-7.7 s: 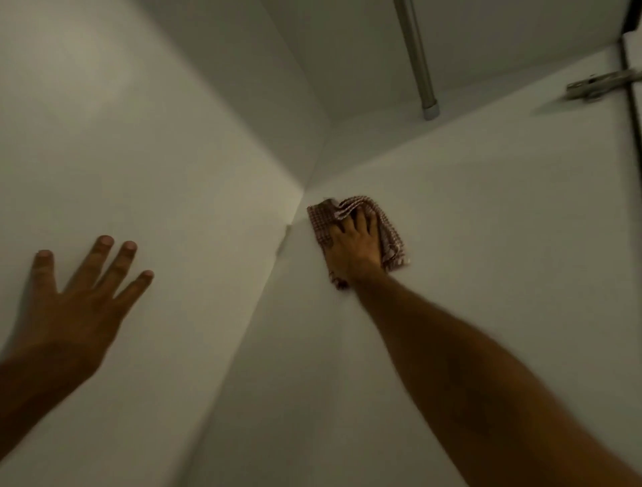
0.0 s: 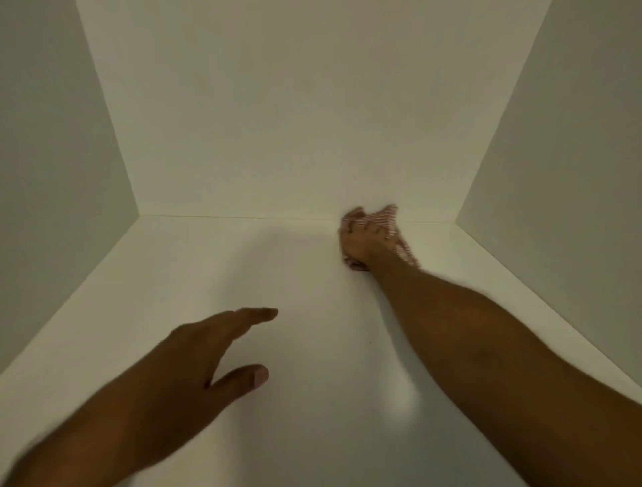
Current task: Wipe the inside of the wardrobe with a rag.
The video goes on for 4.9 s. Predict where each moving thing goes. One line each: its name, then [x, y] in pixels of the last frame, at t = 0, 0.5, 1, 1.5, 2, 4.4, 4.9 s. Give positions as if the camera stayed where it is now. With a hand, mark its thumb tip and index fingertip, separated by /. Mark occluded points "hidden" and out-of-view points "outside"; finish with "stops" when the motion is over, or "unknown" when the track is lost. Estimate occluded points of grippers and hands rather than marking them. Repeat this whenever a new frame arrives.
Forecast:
red and white checkered rag: hidden [461, 260] [324, 307] [433, 358] [621, 411] [287, 282] [209, 247]
left hand: [264, 376]/[282, 301] [268, 410]/[277, 355] [252, 411]/[252, 378] [245, 415]/[229, 397] [235, 411]/[221, 428] outside/[10, 416] unknown

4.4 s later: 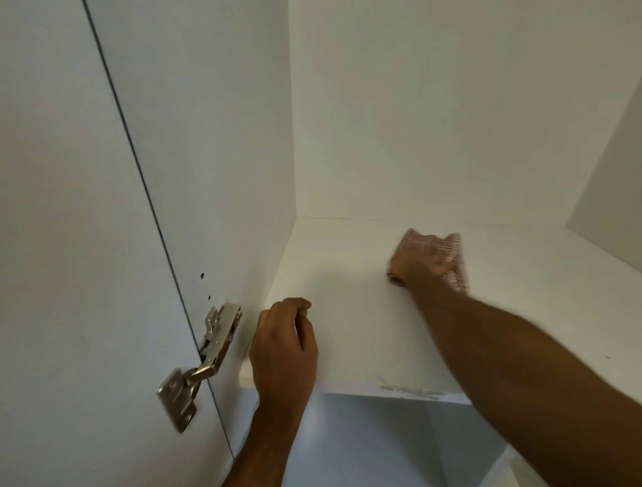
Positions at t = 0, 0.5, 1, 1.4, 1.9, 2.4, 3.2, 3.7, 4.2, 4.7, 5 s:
red and white checkered rag: [431, 257] [359, 236] [315, 224] [304, 258] [349, 346] [608, 394] [597, 438] outside outside outside outside

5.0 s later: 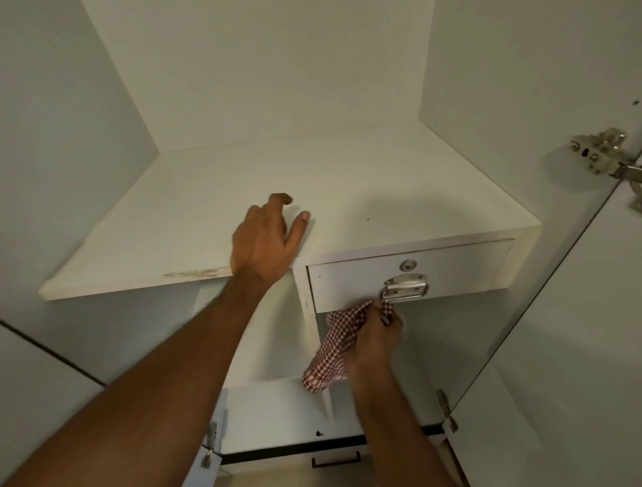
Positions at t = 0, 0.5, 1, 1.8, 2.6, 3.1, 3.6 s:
red and white checkered rag: [343, 341] [319, 304] [246, 381] [157, 460] [97, 342] [85, 335] [143, 367]
left hand: [302, 211]/[285, 201] [200, 263]/[189, 243] [218, 414]/[199, 367] [161, 422]/[163, 412] [83, 413]/[51, 383] [78, 421]/[52, 389] [82, 420]/[56, 388]
right hand: [379, 302]/[381, 302] [327, 260]/[332, 251] [248, 361]/[246, 354] [175, 408]/[159, 422] [93, 343]/[93, 317] [57, 327]/[44, 302] [138, 332]/[140, 314]

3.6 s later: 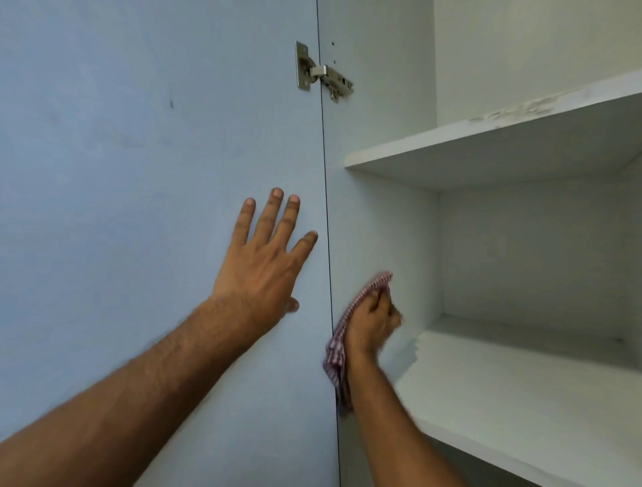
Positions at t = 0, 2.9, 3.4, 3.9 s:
red and white checkered rag: [351, 336] hidden [371, 347] [470, 340]
left hand: [301, 291]/[317, 218] [363, 289]/[362, 204] [347, 293]/[355, 234] [338, 285]/[344, 266]

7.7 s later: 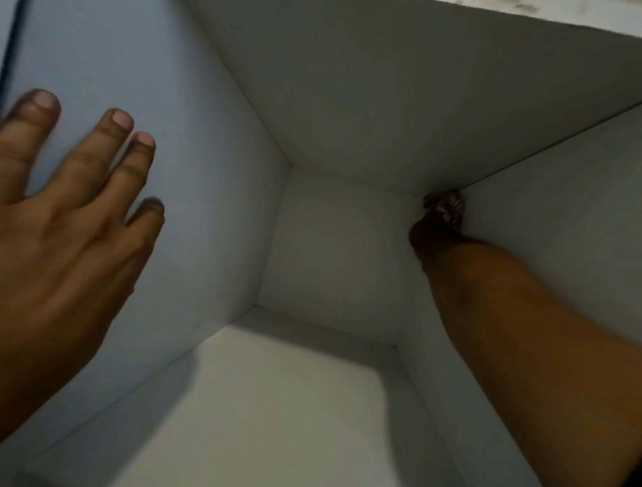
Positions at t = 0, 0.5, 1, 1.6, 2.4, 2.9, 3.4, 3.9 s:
red and white checkered rag: hidden hidden [340, 306] [372, 237] [418, 226] [300, 227] [317, 253] [385, 297]

